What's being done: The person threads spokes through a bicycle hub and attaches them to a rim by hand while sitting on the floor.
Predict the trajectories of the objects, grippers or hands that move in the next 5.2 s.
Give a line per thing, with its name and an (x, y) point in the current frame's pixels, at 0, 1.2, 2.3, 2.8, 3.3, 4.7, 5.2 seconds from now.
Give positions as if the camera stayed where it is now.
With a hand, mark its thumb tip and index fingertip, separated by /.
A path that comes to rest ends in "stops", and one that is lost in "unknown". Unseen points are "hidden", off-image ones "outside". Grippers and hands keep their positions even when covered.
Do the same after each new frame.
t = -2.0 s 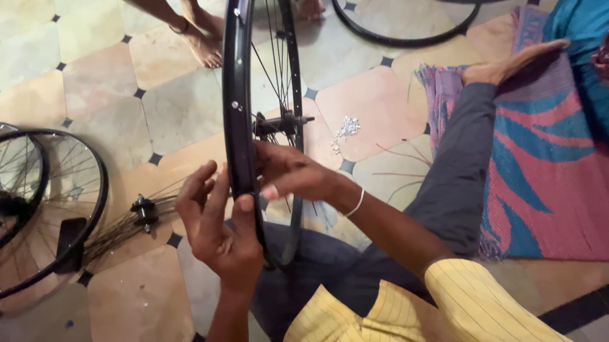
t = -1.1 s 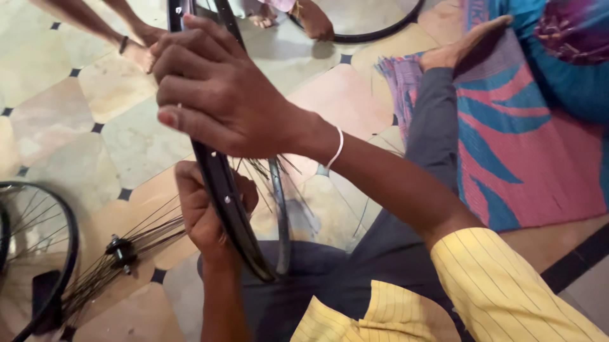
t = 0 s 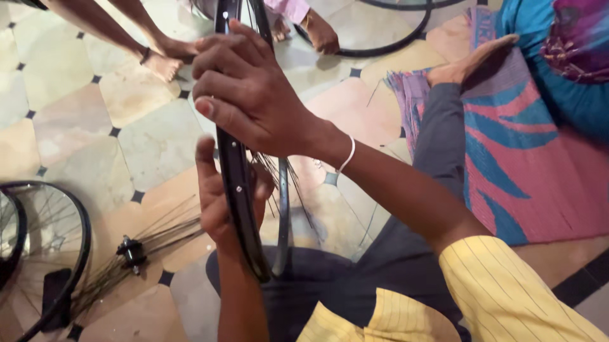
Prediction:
black bicycle wheel, partly laced: (252, 128) (252, 117) (223, 132) (209, 129) (202, 129) (211, 134) (220, 124)
left hand: (242, 185)/(216, 150) (242, 171)/(224, 158) (249, 135)/(204, 124) (215, 156)/(205, 147) (210, 153)/(203, 155) (232, 171)/(231, 173) (208, 178)/(219, 171)
right hand: (199, 108)/(201, 104) (210, 93)/(206, 92) (181, 69)/(183, 77) unknown

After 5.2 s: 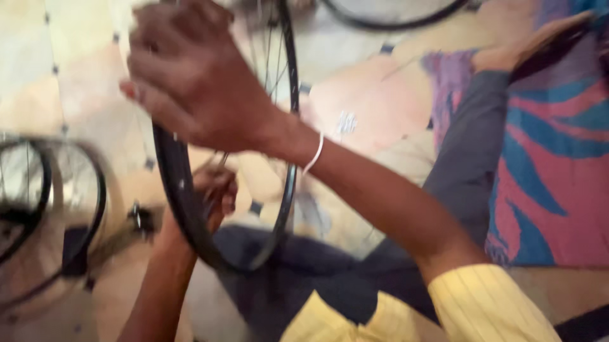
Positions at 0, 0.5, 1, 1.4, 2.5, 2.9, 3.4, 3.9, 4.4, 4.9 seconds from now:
black bicycle wheel, partly laced: (228, 114) (232, 109) (230, 104) (235, 111) (240, 117) (243, 124) (228, 117) (226, 118) (223, 129) (224, 129)
small silver spoke nipple: hidden hidden hidden hidden hidden hidden hidden (346, 131) (232, 186) (230, 191)
left hand: (218, 167)/(231, 158) (174, 54)/(176, 46) (216, 113)/(221, 118) (282, 230)/(262, 224) (280, 217)/(252, 203) (276, 207)/(255, 180) (272, 196)/(230, 181) (273, 183)/(244, 163) (284, 196)/(247, 165) (281, 201)/(246, 169)
right hand: (126, 81)/(141, 71) (133, 88)/(139, 74) (136, 68)/(150, 58) unknown

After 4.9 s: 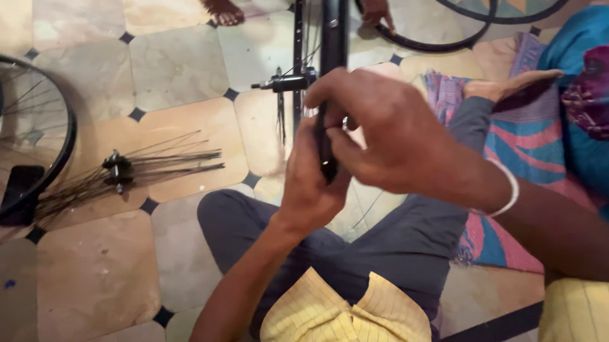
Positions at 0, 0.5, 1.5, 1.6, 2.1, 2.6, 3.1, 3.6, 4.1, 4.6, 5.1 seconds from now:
black bicycle wheel, partly laced: (319, 76) (322, 72) (327, 79) (327, 78) (322, 83) (326, 79) (301, 75) (320, 65) (323, 80) (325, 93) (309, 98)
left hand: (347, 156)/(331, 117) (343, 164)/(332, 125) (313, 140)/(299, 107) (314, 140)/(299, 107) (312, 137)/(298, 108) (323, 143)/(296, 106) (315, 169)/(295, 143) (337, 160)/(311, 133) (350, 160)/(326, 136) (351, 178)/(331, 143) (289, 156)/(297, 161)
right hand: (336, 126)/(317, 96) (331, 136)/(321, 99) (312, 141)/(285, 133) (318, 150)/(292, 131) (305, 139)/(285, 143) (320, 142)/(289, 122) (350, 108)/(353, 106) (342, 126)/(343, 123) (377, 76)/(371, 70) (342, 142)/(323, 118) (305, 131)/(297, 123)

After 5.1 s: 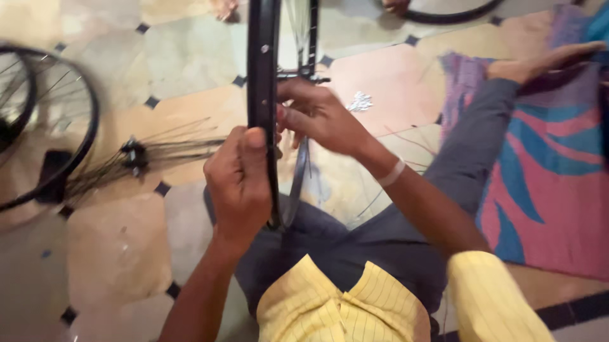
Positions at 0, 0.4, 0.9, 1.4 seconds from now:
black bicycle wheel, partly laced: (281, 76) (283, 89) (287, 93) (297, 75)
left hand: (258, 137)/(272, 142) (228, 132)/(222, 128) (207, 131)/(211, 152) (230, 132)/(237, 143)
right hand: (280, 112)/(275, 104) (263, 121)/(268, 137) (250, 123)/(261, 136) (300, 106)/(298, 105)

